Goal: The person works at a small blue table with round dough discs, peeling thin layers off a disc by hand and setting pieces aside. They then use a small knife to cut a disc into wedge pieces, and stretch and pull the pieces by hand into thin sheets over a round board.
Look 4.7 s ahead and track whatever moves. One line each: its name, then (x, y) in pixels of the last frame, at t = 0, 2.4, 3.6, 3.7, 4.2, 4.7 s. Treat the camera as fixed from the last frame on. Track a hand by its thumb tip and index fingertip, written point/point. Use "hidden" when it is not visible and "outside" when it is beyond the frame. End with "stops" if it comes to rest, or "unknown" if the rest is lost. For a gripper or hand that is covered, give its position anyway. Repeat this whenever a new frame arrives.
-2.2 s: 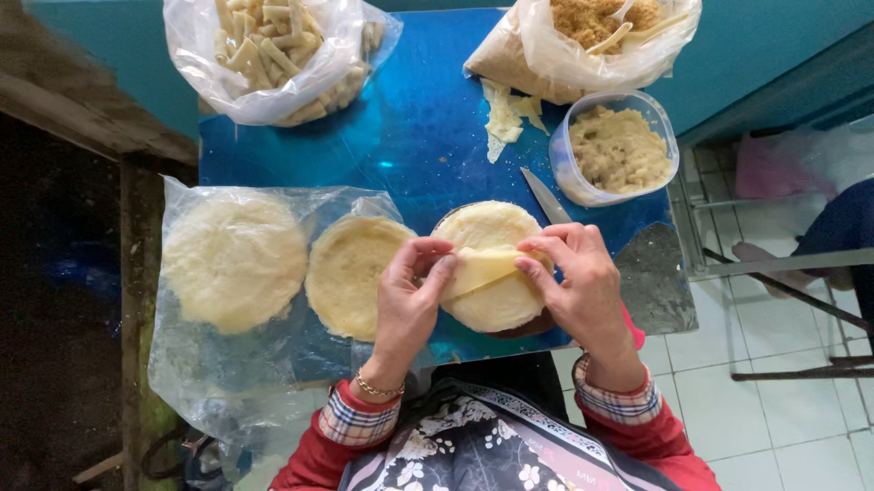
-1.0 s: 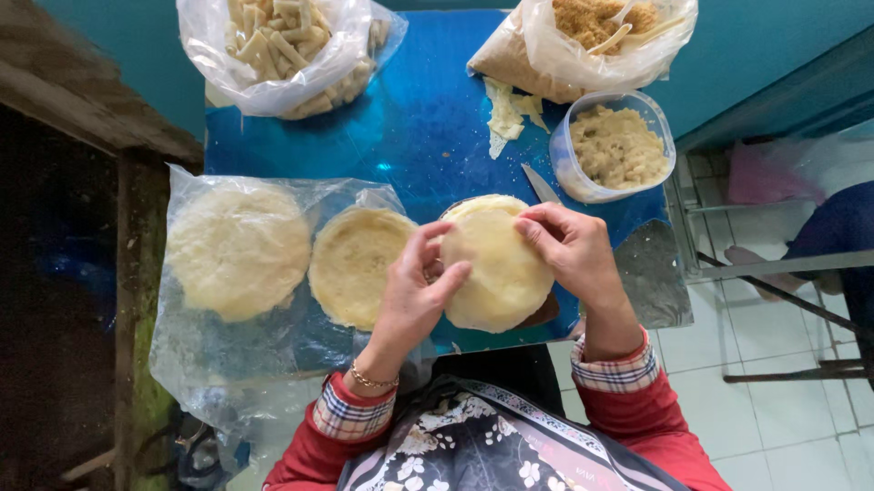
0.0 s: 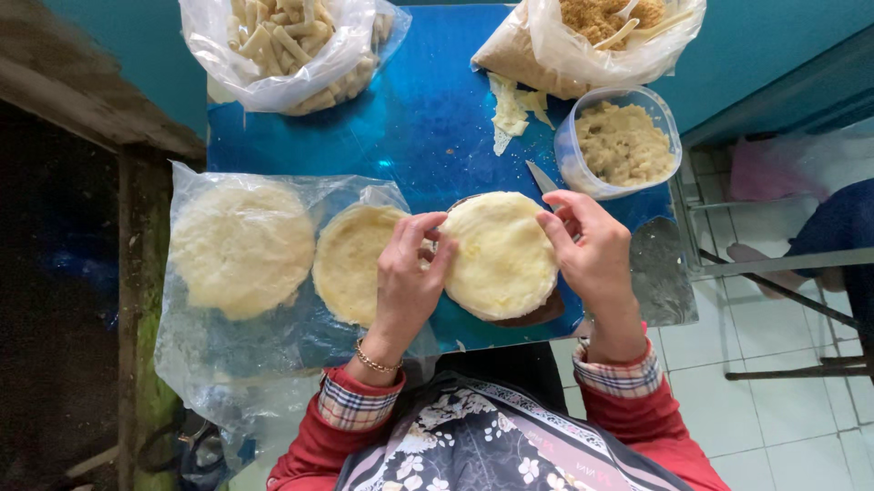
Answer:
red-handled knife: (548, 187) (548, 187) (548, 187) (548, 187) (548, 187) (622, 200)
round brown cutting board: (533, 312) (533, 312) (499, 207) (501, 208) (502, 138) (498, 130)
stack of pale dough sheets: (498, 258) (498, 258) (498, 184) (499, 187) (491, 117) (475, 116)
left hand: (453, 241)/(443, 217) (307, 362)/(291, 362) (482, 222)/(468, 222) (482, 216)/(471, 221) (455, 124)/(430, 111) (467, 116)/(444, 52)
right hand: (541, 220)/(548, 201) (520, 371)/(522, 368) (538, 213)/(539, 207) (539, 207)/(533, 212) (546, 167)/(567, 153) (606, 224)/(610, 228)

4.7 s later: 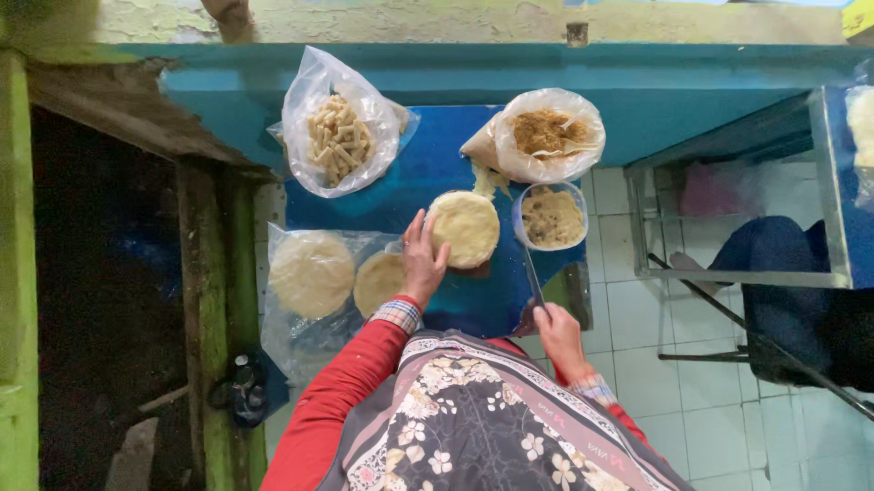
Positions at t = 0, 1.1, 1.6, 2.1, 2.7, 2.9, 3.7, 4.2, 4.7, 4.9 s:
red-handled knife: (537, 295) (475, 253) (473, 242) (474, 244) (465, 243) (472, 246) (468, 254) (467, 256) (481, 292) (494, 309)
left hand: (451, 239)/(439, 204) (439, 219)/(425, 189) (441, 237)/(468, 204) (440, 241)/(467, 205) (438, 232)/(464, 204) (438, 227)/(463, 202) (476, 224)/(485, 199) (463, 218)/(478, 200) stops
right hand: (532, 300)/(536, 300) (468, 257)/(485, 254) (468, 249)/(483, 246) (467, 254)/(482, 249) (466, 250)/(474, 245) (466, 261)/(481, 261) (463, 264)/(476, 262) (463, 272)/(477, 270) (474, 307)/(488, 305) (495, 331)/(508, 329)

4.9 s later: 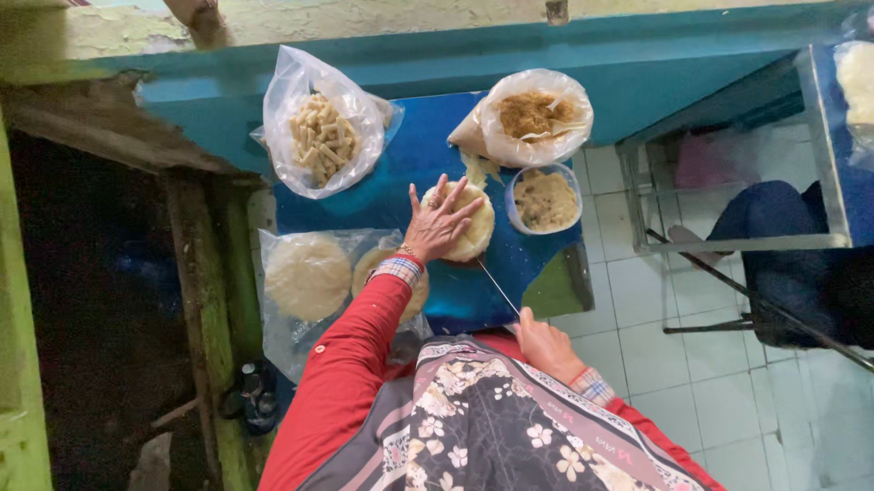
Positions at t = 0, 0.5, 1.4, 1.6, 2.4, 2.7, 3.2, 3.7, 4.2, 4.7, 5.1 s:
red-handled knife: (509, 301) (477, 243) (466, 243) (470, 250) (526, 288) (512, 274) (513, 275) (513, 275) (491, 228) (495, 278) (453, 244)
stack of pale dough sheets: (460, 224) (460, 224) (460, 224) (460, 224) (451, 228) (451, 229) (449, 230) (447, 227) (443, 221) stops
left hand: (476, 217)/(490, 194) (445, 209)/(422, 182) (434, 204)/(410, 182) (433, 204)/(411, 181) (437, 210)/(410, 197) (448, 218)/(424, 213) (444, 222)/(444, 199) (434, 224)/(445, 196) (426, 199)/(417, 184) (422, 183)/(407, 178) (419, 180)/(410, 178)
right hand: (514, 325)/(527, 322) (475, 259)/(490, 254) (469, 264)/(482, 266) (472, 271)/(485, 271) (521, 303)/(538, 296) (500, 286)/(522, 256) (453, 213)/(439, 185) (453, 217)/(423, 186) (483, 243)/(489, 228) (499, 300)/(502, 274) (461, 269)/(461, 240)

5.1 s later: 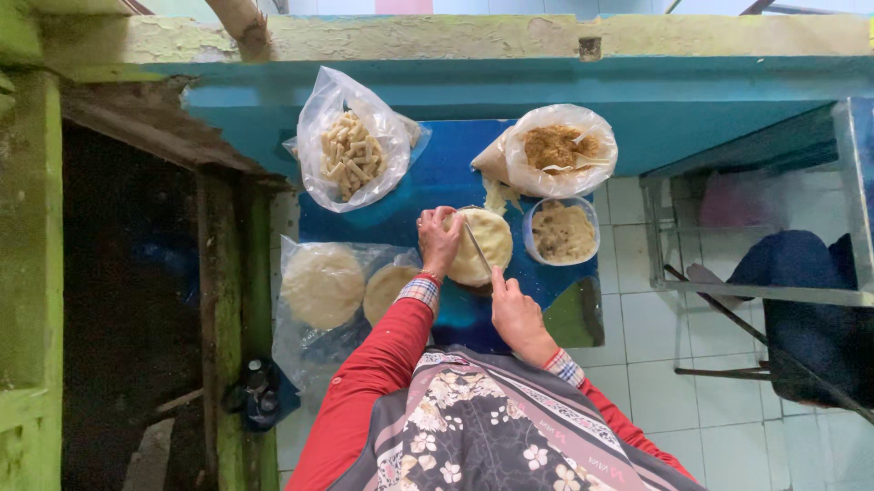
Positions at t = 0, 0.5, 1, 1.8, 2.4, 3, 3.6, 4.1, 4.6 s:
red-handled knife: (488, 269) (472, 245) (490, 282) (524, 298) (530, 314) stops
half-round dough stack: hidden hidden hidden hidden hidden hidden (465, 262) (443, 254) (427, 263)
left hand: (465, 208)/(457, 204) (462, 210)/(453, 204) (464, 211)/(454, 205) (468, 232)/(450, 224) (469, 237)/(449, 210) (464, 251)/(450, 252) (460, 254)/(460, 255) (457, 219)/(465, 222) (442, 233)/(449, 229)
right hand: (495, 294)/(498, 267) (482, 273)/(482, 241) (506, 317)/(505, 286) (513, 303)/(528, 269) (467, 280)/(485, 260) (466, 283)/(459, 283) (476, 267)/(477, 260) (447, 260)/(448, 253) (503, 283)/(518, 271)

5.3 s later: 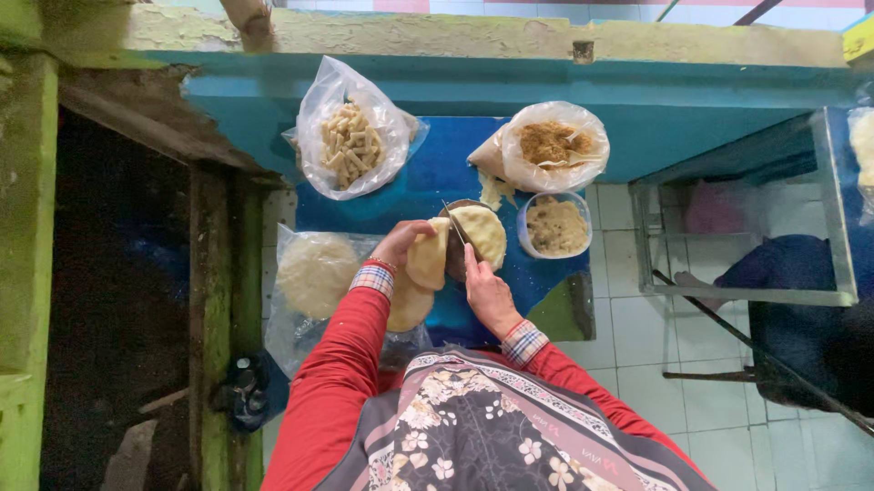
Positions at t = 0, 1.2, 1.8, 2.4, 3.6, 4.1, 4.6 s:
red-handled knife: (463, 239) (535, 283) (534, 281) (526, 277) (482, 270) (487, 268) (472, 255)
stack of pale dough sheets: (483, 233) (492, 238) (489, 237) (492, 243) (465, 246) stops
half-round dough stack: (427, 254) (397, 214) stops
left hand: (440, 223)/(446, 224) (488, 223)/(479, 200) (492, 238)/(484, 207) (493, 246)/(495, 205) (447, 254)/(435, 246) (446, 250)/(442, 231) (450, 257)/(477, 232)
right hand: (467, 272)/(468, 239) (534, 308)/(541, 278) (530, 303)/(537, 276) (527, 300)/(533, 271) (478, 288)/(487, 281) (478, 285)/(491, 282) (466, 270)/(477, 265)

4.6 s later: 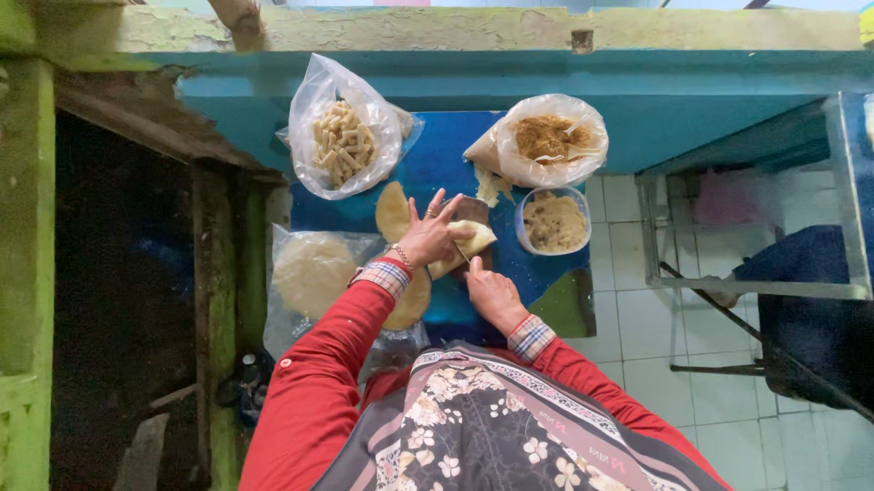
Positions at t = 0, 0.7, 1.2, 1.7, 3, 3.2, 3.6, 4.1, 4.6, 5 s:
red-handled knife: (467, 261) (466, 267) (461, 261) (457, 250) hidden hidden (466, 325) stops
stack of pale dough sheets: (464, 243) (464, 243) (464, 243) (464, 243) (458, 249) (456, 250) (483, 261) (455, 290) (436, 256) (428, 185)
dough wedge stack: hidden hidden hidden hidden hidden hidden (435, 267) (445, 288) (432, 261) (425, 190)
left hand: (448, 259)/(476, 234) (448, 262)/(476, 233) (452, 266)/(478, 236) (452, 266)/(478, 235) (454, 254)/(431, 253) (451, 255)/(432, 255) (437, 251)/(446, 245) (460, 258)/(470, 270) (441, 257)/(441, 233) (440, 176)/(418, 160)
right hand: (464, 272)/(476, 267) (473, 288)/(486, 281) (468, 277)/(480, 274) (466, 267)/(470, 259) (458, 246)/(474, 226) (460, 244)/(474, 225) (487, 259)/(475, 242) (456, 292)/(448, 276) (468, 259)/(471, 241) (475, 276)/(476, 263)

